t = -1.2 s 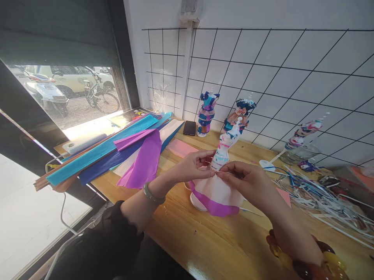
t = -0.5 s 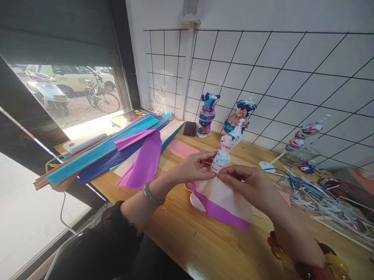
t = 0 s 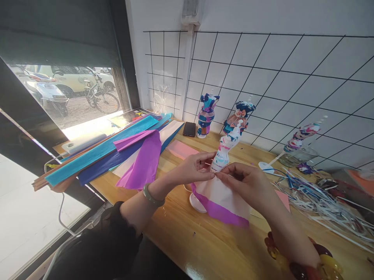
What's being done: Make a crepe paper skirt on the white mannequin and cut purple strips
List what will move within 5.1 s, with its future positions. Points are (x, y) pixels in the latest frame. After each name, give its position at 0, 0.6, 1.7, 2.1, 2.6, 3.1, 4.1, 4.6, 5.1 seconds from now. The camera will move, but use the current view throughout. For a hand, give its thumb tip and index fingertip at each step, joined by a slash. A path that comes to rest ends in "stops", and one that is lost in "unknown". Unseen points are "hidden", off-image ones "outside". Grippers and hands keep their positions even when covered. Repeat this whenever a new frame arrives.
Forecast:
white mini mannequin: (220, 162) (219, 159) (217, 161) (218, 161) (219, 161) (219, 160) (201, 150) (214, 156) (219, 160)
pale pink crepe skirt with purple hem: (221, 200) (217, 196) (216, 197) (215, 195) (221, 199) (217, 195) (198, 170) (209, 187) (214, 192)
left hand: (217, 177)/(226, 155) (220, 173)/(225, 159) (217, 174)/(221, 153) (217, 174)/(222, 153) (217, 176)/(225, 155) (220, 172)/(227, 161) (203, 153)/(206, 150) (212, 164)/(218, 150) (217, 172)/(223, 152)
right hand: (219, 174)/(220, 179) (218, 172)/(220, 177) (221, 174)/(217, 178) (220, 173)/(217, 176) (219, 172)/(218, 176) (217, 171)/(220, 176) (193, 190)/(196, 190) (225, 167)/(224, 174) (217, 171)/(217, 179)

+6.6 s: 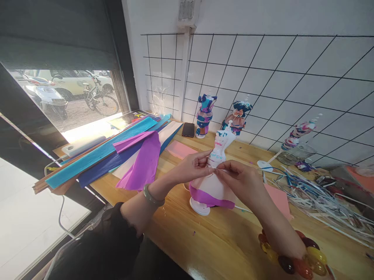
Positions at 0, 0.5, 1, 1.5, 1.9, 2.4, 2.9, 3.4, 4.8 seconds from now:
white mini mannequin: (217, 159) (205, 152) (200, 149) (211, 154) (214, 158) (214, 158) (214, 159) (215, 158) (215, 155)
pale pink crepe skirt with purple hem: (212, 191) (204, 176) (198, 168) (203, 184) (214, 194) (212, 192) (213, 194) (213, 194) (215, 197)
left hand: (217, 172)/(222, 151) (206, 157)/(207, 146) (201, 154)/(202, 143) (208, 163)/(214, 149) (212, 167)/(217, 150) (212, 170)/(217, 150) (213, 171)/(217, 150) (213, 171)/(216, 150) (209, 167)/(214, 144)
right hand: (216, 170)/(216, 172) (209, 180)/(210, 164) (196, 185)/(194, 186) (222, 164)/(219, 158) (217, 171)/(216, 179) (214, 172)/(214, 180) (214, 173)/(212, 179) (215, 172)/(212, 175) (216, 169)/(212, 175)

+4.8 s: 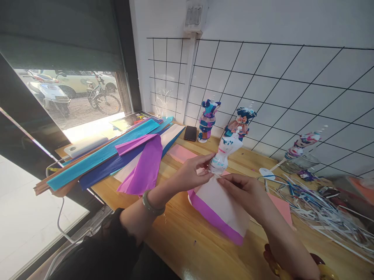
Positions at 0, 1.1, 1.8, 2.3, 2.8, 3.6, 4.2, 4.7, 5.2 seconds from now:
white mini mannequin: (219, 163) (220, 166) (220, 166) (220, 165) (220, 166) (221, 167) (221, 167) (207, 162) (203, 159)
pale pink crepe skirt with purple hem: (219, 207) (219, 209) (214, 202) (216, 202) (214, 202) (217, 203) (215, 204) (207, 183) (207, 176)
left hand: (213, 176)/(218, 152) (216, 179)/(221, 156) (218, 179)/(221, 157) (215, 176)/(218, 155) (217, 178)/(218, 155) (217, 180)/(219, 156) (220, 181)/(220, 157) (209, 167)/(206, 154) (204, 165)/(205, 157)
right hand: (220, 178)/(215, 183) (220, 181)/(215, 183) (219, 179)/(218, 181) (223, 182)/(219, 184) (220, 181)/(217, 185) (221, 180)/(219, 182) (220, 180)/(224, 183) (212, 188)/(216, 170) (200, 193)/(195, 195)

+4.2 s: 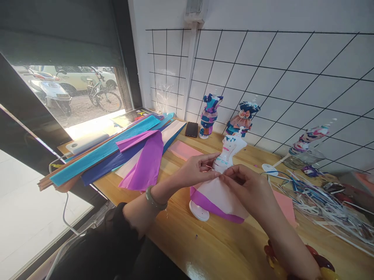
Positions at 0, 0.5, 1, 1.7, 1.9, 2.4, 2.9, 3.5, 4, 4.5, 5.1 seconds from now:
white mini mannequin: (223, 163) (209, 157) (205, 155) (223, 163) (226, 165) (227, 166) (212, 152) (202, 138) (218, 125) (218, 124) (216, 129)
pale pink crepe skirt with purple hem: (217, 199) (208, 179) (208, 172) (219, 204) (219, 204) (221, 202) (224, 184) (213, 162) (230, 151) (225, 147) (223, 151)
black and yellow thread snips: hidden (222, 204) (222, 204) (222, 204) (222, 204) (222, 204) (222, 204) (222, 204) (231, 212) (284, 214) (246, 192)
left hand: (221, 176)/(222, 153) (210, 162)/(208, 150) (206, 161)/(207, 152) (220, 172)/(222, 154) (222, 175)/(225, 156) (224, 178)/(227, 160) (211, 159)/(208, 145) (204, 142)/(204, 137) (220, 127)/(221, 124) (221, 126)/(222, 126) (219, 132)/(220, 128)
right hand: (222, 176)/(226, 178) (214, 183)/(218, 165) (202, 189)/(197, 190) (226, 179)/(228, 177) (223, 178)/(226, 169) (225, 178)/(224, 168) (302, 212)/(303, 203) (247, 206)/(233, 196) (246, 213)/(239, 217) (287, 229)/(277, 225) (252, 194)/(234, 213)

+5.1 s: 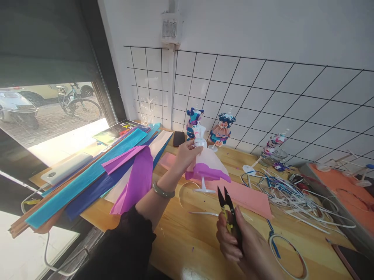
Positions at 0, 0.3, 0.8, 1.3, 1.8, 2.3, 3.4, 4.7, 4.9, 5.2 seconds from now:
white mini mannequin: (200, 145) (203, 145) (212, 147) (212, 145) (212, 144) (216, 144) (219, 145) (209, 138) (206, 137) (214, 142)
pale pink crepe skirt with purple hem: (209, 165) (210, 166) (218, 171) (219, 170) (221, 169) (222, 170) (223, 171) (218, 163) (214, 161) (219, 169)
black and yellow thread snips: (228, 211) (226, 206) (235, 199) (241, 194) (242, 195) (244, 194) (247, 193) (236, 207) (244, 215) (247, 214)
left hand: (203, 148)/(204, 144) (206, 149)/(204, 141) (215, 153)/(207, 136) (214, 151)/(207, 135) (215, 151)/(207, 134) (218, 153)/(210, 134) (220, 155)/(213, 135) (210, 146)/(204, 131) (207, 145)/(202, 129) (214, 150)/(209, 133)
right hand: (234, 206)/(222, 225) (228, 198)/(217, 214) (231, 194)/(218, 206) (233, 191)/(219, 206) (233, 192)/(219, 206) (235, 191)/(219, 205) (237, 189)/(221, 203) (235, 202)/(216, 211) (240, 209)/(223, 222) (237, 205)/(218, 211)

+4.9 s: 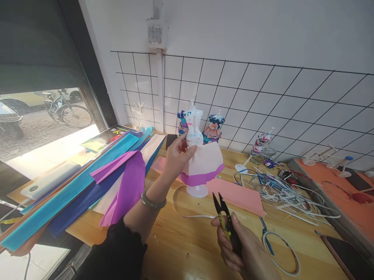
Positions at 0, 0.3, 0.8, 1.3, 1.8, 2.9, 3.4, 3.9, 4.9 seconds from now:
white mini mannequin: (195, 140) (203, 145) (206, 147) (208, 148) stops
pale pink crepe skirt with purple hem: (204, 163) (209, 171) (210, 174) (213, 175) (212, 176) (212, 174) (212, 174) (217, 172) (222, 173)
black and yellow thread snips: (226, 219) (221, 218) (220, 215) (220, 209) (221, 204) (219, 198) stops
left hand: (196, 147)/(191, 132) (203, 153)/(198, 135) (206, 156)/(202, 137) (208, 157)/(203, 138) (210, 158)/(206, 138) (209, 157)/(204, 138) (209, 156)/(205, 138) (209, 156)/(204, 137) (212, 159)/(206, 139)
right hand: (230, 211)/(215, 225) (227, 206)/(208, 215) (224, 203)/(207, 209) (224, 197)/(207, 204) (225, 195)/(210, 206) (221, 190)/(209, 202) (220, 187)/(214, 208) (223, 188)/(209, 199) (224, 187)/(211, 202)

